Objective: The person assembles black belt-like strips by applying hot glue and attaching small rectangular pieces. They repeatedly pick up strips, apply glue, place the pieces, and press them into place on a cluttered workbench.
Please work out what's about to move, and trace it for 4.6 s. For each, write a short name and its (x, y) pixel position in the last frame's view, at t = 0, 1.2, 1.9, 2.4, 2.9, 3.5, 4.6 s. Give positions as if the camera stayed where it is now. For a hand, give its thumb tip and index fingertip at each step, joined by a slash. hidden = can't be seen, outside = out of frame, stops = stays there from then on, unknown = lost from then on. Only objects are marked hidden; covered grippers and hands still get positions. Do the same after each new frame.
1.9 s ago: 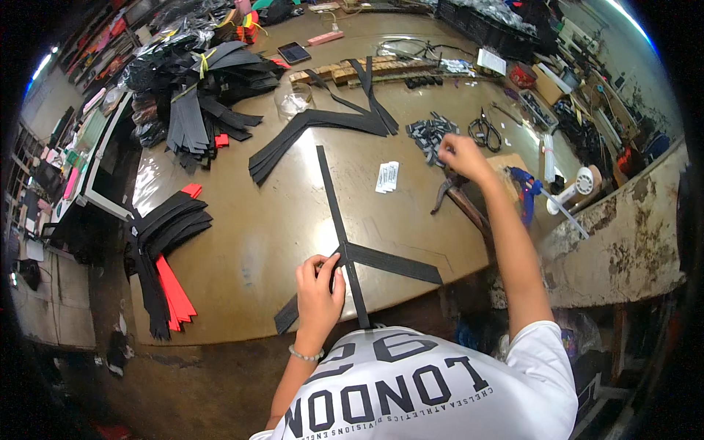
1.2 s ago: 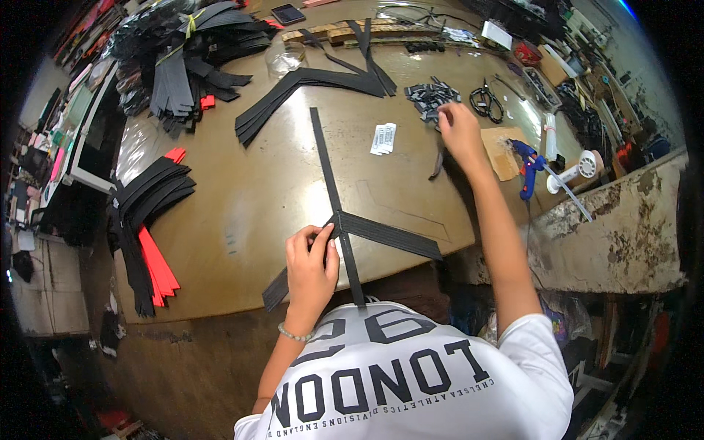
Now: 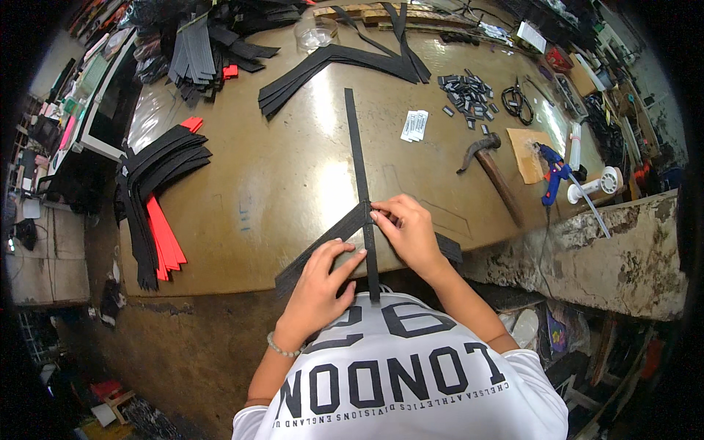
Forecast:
black Y-shaped strap assembly: (365, 213) (361, 211) (366, 211) (365, 208) (366, 208) (365, 212) (342, 197)
wooden-handled hammer: (493, 173) (493, 173) (493, 173) (493, 173) (493, 173) (443, 200) (492, 173)
left hand: (353, 283)/(364, 254) (369, 225)/(353, 205) (369, 221)/(366, 200) (367, 222)/(364, 200) (366, 222)/(363, 200) (337, 225)/(341, 204) (347, 217)/(355, 220)
right hand: (375, 216)/(375, 207) (365, 212)/(365, 197) (386, 207)/(378, 192) (399, 231)/(377, 216) (398, 230)/(375, 215) (436, 214)/(442, 207) (354, 191)/(341, 197)

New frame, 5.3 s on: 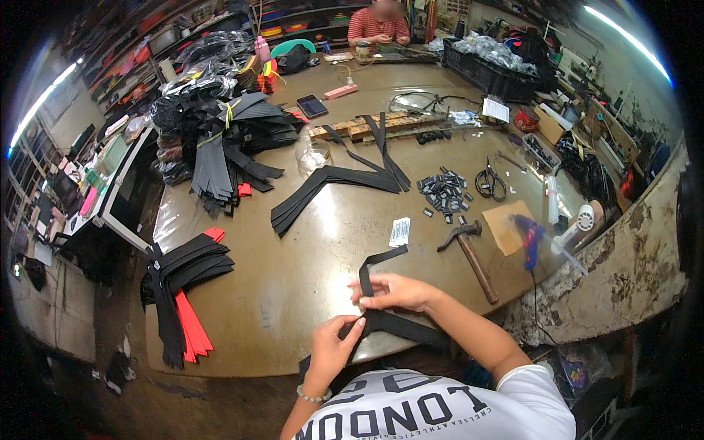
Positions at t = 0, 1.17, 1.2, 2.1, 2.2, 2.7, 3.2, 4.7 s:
black Y-shaped strap assembly: (371, 318) (366, 310) (366, 310) (357, 302) (357, 302) (357, 302) (357, 302) (342, 305)
left hand: (362, 323)/(357, 319) (356, 317)/(362, 302) (357, 317)/(362, 302) (351, 328)/(351, 315) (351, 331)/(351, 314) (355, 332)/(357, 320) (356, 333)/(358, 314) (332, 309)/(329, 305)
right hand: (360, 304)/(348, 294) (379, 339)/(373, 331) (379, 342)/(374, 334) unknown

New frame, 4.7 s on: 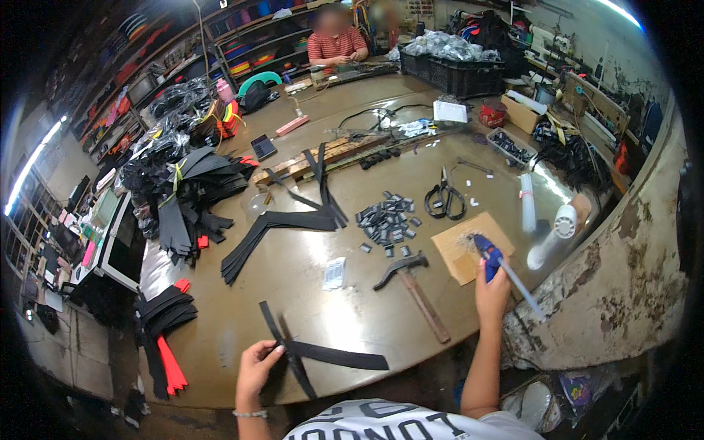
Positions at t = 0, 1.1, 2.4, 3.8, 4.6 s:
blue hot glue gun: (489, 256) (486, 257) (499, 248) (500, 245) (506, 245)
left hand: (281, 350)/(280, 346) (270, 344)/(271, 345) (301, 337)/(294, 332) (302, 352)/(300, 341) (304, 357)/(302, 342)
right hand: (483, 262)/(499, 249) (477, 268)/(498, 249) (492, 254)/(507, 243) (494, 251)/(510, 242) (498, 249)/(515, 238)

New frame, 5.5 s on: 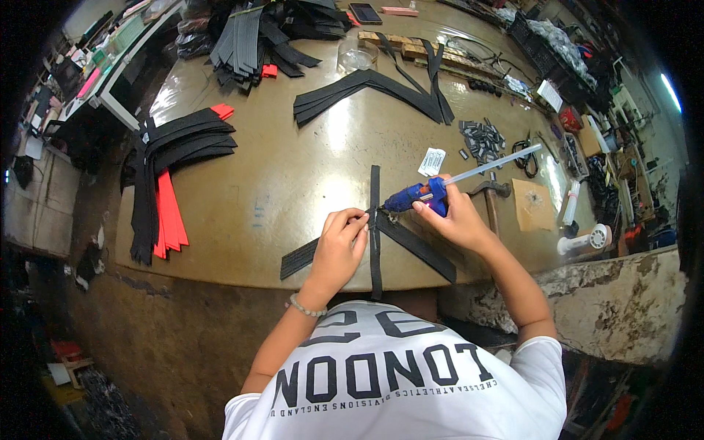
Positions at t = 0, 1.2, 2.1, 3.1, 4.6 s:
blue hot glue gun: (424, 197) (557, 223) stops
white printed label: (429, 162) (429, 162) (397, 232) (391, 238) (372, 224)
left hand: (365, 230)/(367, 217) (360, 230)/(364, 214) (391, 235)/(390, 229) (381, 246)/(385, 235) (365, 227)/(359, 225)
right hand: (418, 207)/(428, 180) (530, 215)/(531, 228) (403, 238)/(399, 234) (403, 246)/(400, 238) (378, 223)/(382, 223)

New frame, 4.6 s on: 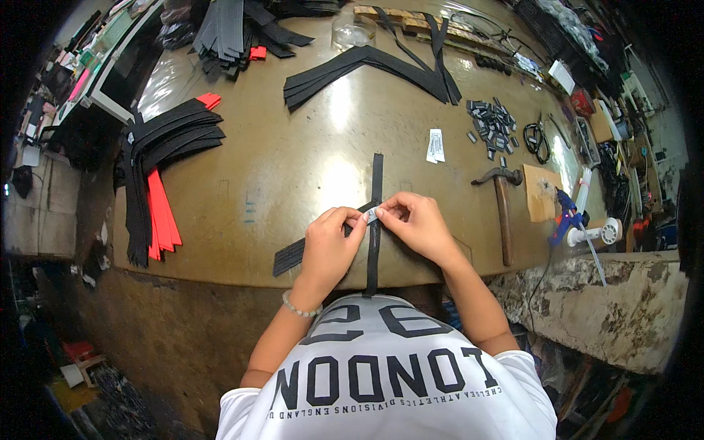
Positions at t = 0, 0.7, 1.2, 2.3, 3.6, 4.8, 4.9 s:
black Y-shaped strap assembly: (375, 209) (378, 212) (379, 212) (379, 211) (142, 133) (136, 144) (136, 144)
wooden-handled hammer: (504, 209) (504, 209) (504, 209) (414, 218) (500, 213) (502, 219) (502, 219)
white printed label: (372, 216) (371, 211) (367, 212) (128, 149) stops
long narrow black strip: hidden hidden hidden hidden hidden (363, 223) (364, 204)
left hand: (365, 218)/(358, 217) (363, 219)/(360, 213) (366, 218)/(363, 212) (343, 205)/(349, 191) (132, 126)/(123, 119) (325, 260)/(322, 257) (327, 260)/(323, 258)
right hand: (379, 213)/(383, 212) (392, 239)/(409, 228) (382, 199)/(380, 194) (418, 227)/(429, 230) (496, 220)/(508, 227) (406, 180)/(405, 176) (420, 147)/(416, 140)

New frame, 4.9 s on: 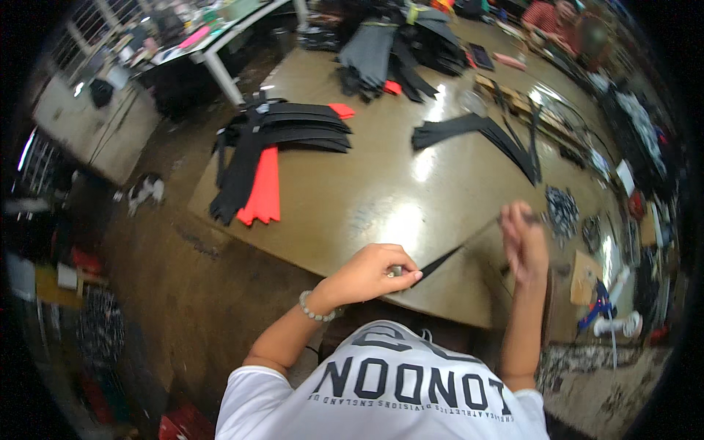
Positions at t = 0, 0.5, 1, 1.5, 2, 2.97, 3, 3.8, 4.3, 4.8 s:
blue hot glue gun: (600, 305) (600, 305) (600, 305) (600, 305) (600, 305) (494, 255) (493, 255) (598, 294) stops
long narrow black strip: (470, 240) (462, 218) stops
long narrow black strip: (221, 157) (221, 157) (222, 136) (248, 64) hidden hidden hidden hidden hidden hidden
black V-shaped strap: hidden hidden hidden hidden hidden hidden hidden hidden (484, 127) (513, 164)
left hand: (414, 279)/(409, 277) (435, 301)/(421, 298) (224, 143)/(208, 144) (218, 91)/(211, 83) (378, 238)/(378, 226) (425, 316)/(437, 306) stops
right hand: (511, 211)/(509, 206) (471, 171)/(480, 159) (540, 286)/(536, 280) (567, 320)/(564, 314) (594, 320)/(604, 329) (488, 266)/(500, 245) (487, 266)/(500, 245) (582, 315)/(581, 334) (485, 136)/(495, 130) (515, 181)/(516, 154)

